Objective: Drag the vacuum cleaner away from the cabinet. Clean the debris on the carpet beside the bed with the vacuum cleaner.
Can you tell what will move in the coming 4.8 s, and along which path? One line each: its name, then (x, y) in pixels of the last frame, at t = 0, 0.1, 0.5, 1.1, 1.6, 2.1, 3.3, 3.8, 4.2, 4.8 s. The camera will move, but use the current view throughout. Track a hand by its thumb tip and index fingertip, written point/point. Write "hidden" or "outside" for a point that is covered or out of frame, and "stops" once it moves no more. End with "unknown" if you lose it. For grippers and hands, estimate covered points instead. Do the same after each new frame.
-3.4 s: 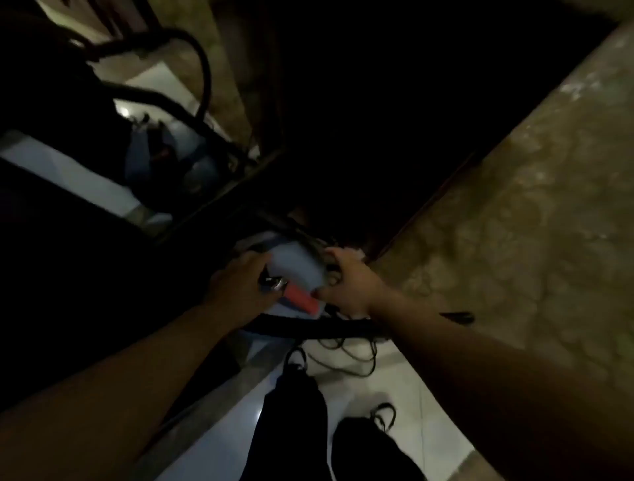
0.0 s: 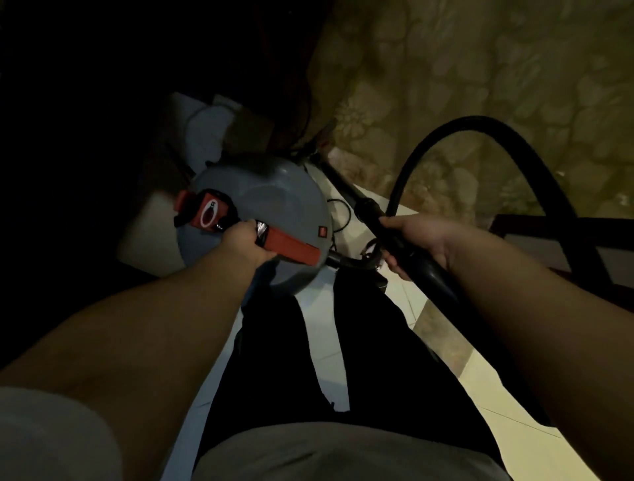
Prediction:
gray vacuum canister with red handle: hidden (285, 221) (386, 190) (483, 39) outside outside outside outside outside hidden
black vacuum wand with floor nozzle and hose: (388, 233) (422, 231) (538, 213) (598, 125) (568, 20) outside outside outside outside outside
right hand: (378, 224)/(384, 249) (416, 225)/(422, 249) (530, 209)/(528, 232) (593, 129)/(571, 155) (567, 20)/(530, 47) outside outside outside outside outside

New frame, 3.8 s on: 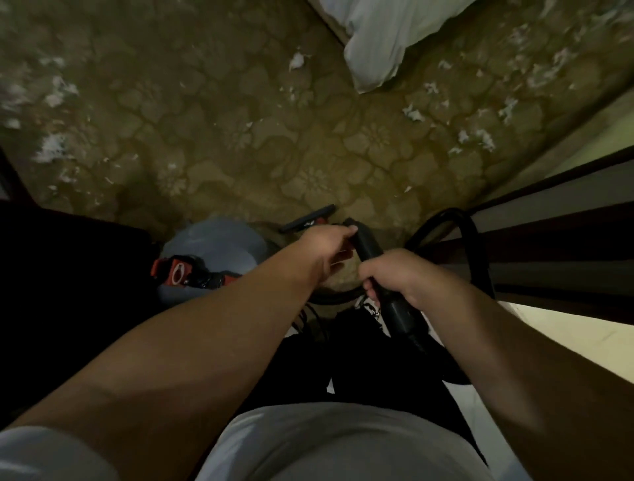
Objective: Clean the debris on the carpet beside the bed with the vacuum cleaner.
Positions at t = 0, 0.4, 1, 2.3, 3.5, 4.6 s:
black vacuum wand with floor nozzle and hose: (363, 241) (451, 215) (478, 141) (461, 50) (399, 7) outside
left hand: (356, 229)/(356, 236) (442, 200)/(435, 196) (462, 136)/(465, 136) (453, 50)/(456, 64) (397, 24)/(391, 27) (283, 18)/(282, 28)
right hand: (362, 281)/(366, 284) (442, 257)/(443, 256) (466, 164)/(469, 168) (455, 59)/(465, 49) (425, 7)/(423, 26) outside

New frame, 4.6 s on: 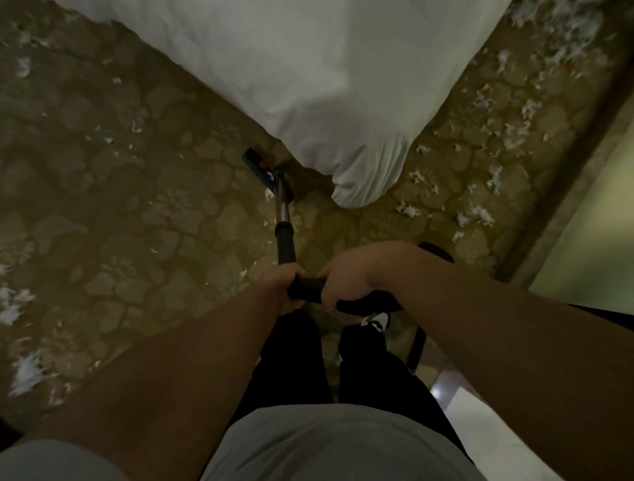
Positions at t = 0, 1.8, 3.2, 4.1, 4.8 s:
black vacuum wand with floor nozzle and hose: (287, 253) (316, 353) (272, 285) (285, 342) (192, 400)
left hand: (303, 280)/(300, 280) (337, 359)/(338, 357) (267, 262)/(264, 267) (284, 321)/(285, 323) (205, 375)/(209, 379)
right hand: (327, 306)/(332, 303) (378, 408)/(371, 394) (288, 320)/(298, 328) (336, 387)/(342, 388) (221, 460)/(227, 461)

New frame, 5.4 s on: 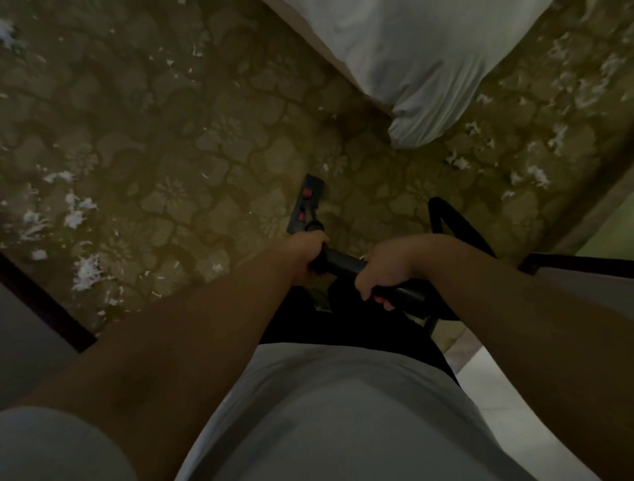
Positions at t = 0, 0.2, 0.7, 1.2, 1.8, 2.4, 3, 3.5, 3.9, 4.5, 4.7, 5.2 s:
black vacuum wand with floor nozzle and hose: (325, 257) (371, 254) (422, 234) (349, 171) (307, 104) (382, 129) (485, 210) (565, 246) (601, 188) outside outside outside
left hand: (329, 243)/(324, 249) (371, 240)/(364, 247) (418, 220)/(410, 226) (352, 159)/(347, 167) (316, 93)/(307, 107) (385, 118)/(377, 131) (479, 194)/(464, 208) (561, 225)/(536, 224) (608, 181)/(574, 191) outside/(615, 151) outside/(631, 191) outside
right hand: (362, 295)/(369, 293) (414, 291)/(424, 293) (466, 280)/(478, 287) (383, 206)/(382, 214) (317, 121)/(330, 131) (390, 149)/(396, 166) (484, 247)/(483, 258) (546, 288)/(548, 304) (580, 202)/(580, 205) outside outside outside

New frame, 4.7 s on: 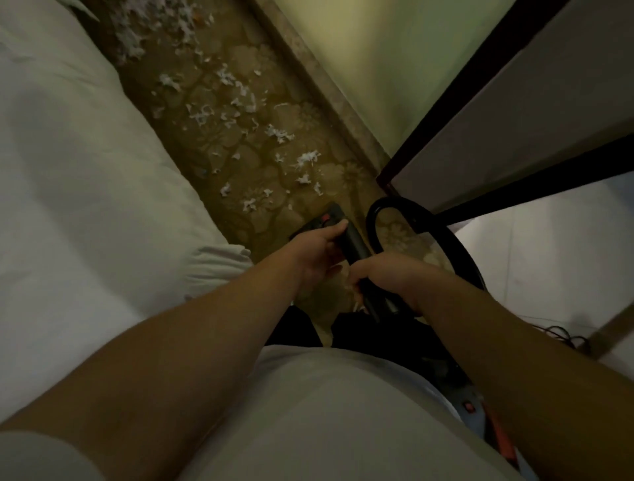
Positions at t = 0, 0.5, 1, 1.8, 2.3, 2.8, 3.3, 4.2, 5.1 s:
black vacuum wand with floor nozzle and hose: (352, 243) (467, 262) (409, 230) (239, 128) (227, 131) (359, 144) (420, 145) (210, 27) (333, 85)
left hand: (349, 223)/(351, 235) (455, 241)/(453, 253) (417, 203)/(411, 220) (246, 118)/(240, 116) (230, 123)/(225, 123) (355, 133)/(355, 132) (420, 135)/(421, 134) (224, 26)/(217, 24) (344, 84)/(340, 78)
right hand: (347, 282)/(351, 290) (478, 301)/(494, 312) (422, 267)/(421, 274) (254, 156)/(260, 160) (246, 155)/(252, 160) (381, 166)/(387, 173) (438, 172)/(440, 180) (210, 42)/(217, 46) (329, 102)/(336, 121)

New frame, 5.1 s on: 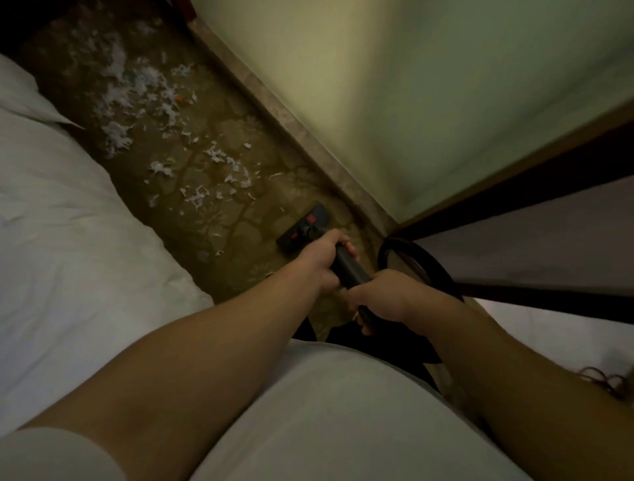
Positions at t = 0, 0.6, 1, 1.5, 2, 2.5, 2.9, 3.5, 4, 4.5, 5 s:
black vacuum wand with floor nozzle and hose: (343, 263) (391, 309) (266, 278) (143, 281) (234, 289) (412, 315) (351, 343) (287, 377) (379, 347) (367, 268) (218, 198)
left hand: (352, 243)/(348, 246) (396, 285)/(394, 289) (272, 254)/(267, 258) (153, 259)/(145, 264) (237, 266)/(232, 272) (406, 287)/(408, 293) (343, 312)/(342, 318) (281, 348)/(281, 358) (385, 319)/(382, 323) (367, 244)/(365, 248) (223, 180)/(217, 183)
right hand: (345, 307)/(353, 311) (401, 356)/(407, 357) (272, 316)/(285, 318) (153, 314)/(162, 318) (251, 319)/(262, 321) (432, 364)/(436, 363) (374, 387)/(381, 378) (314, 415)/(323, 411) (385, 399)/(393, 397) (379, 306)/(386, 307) (221, 224)/(236, 228)

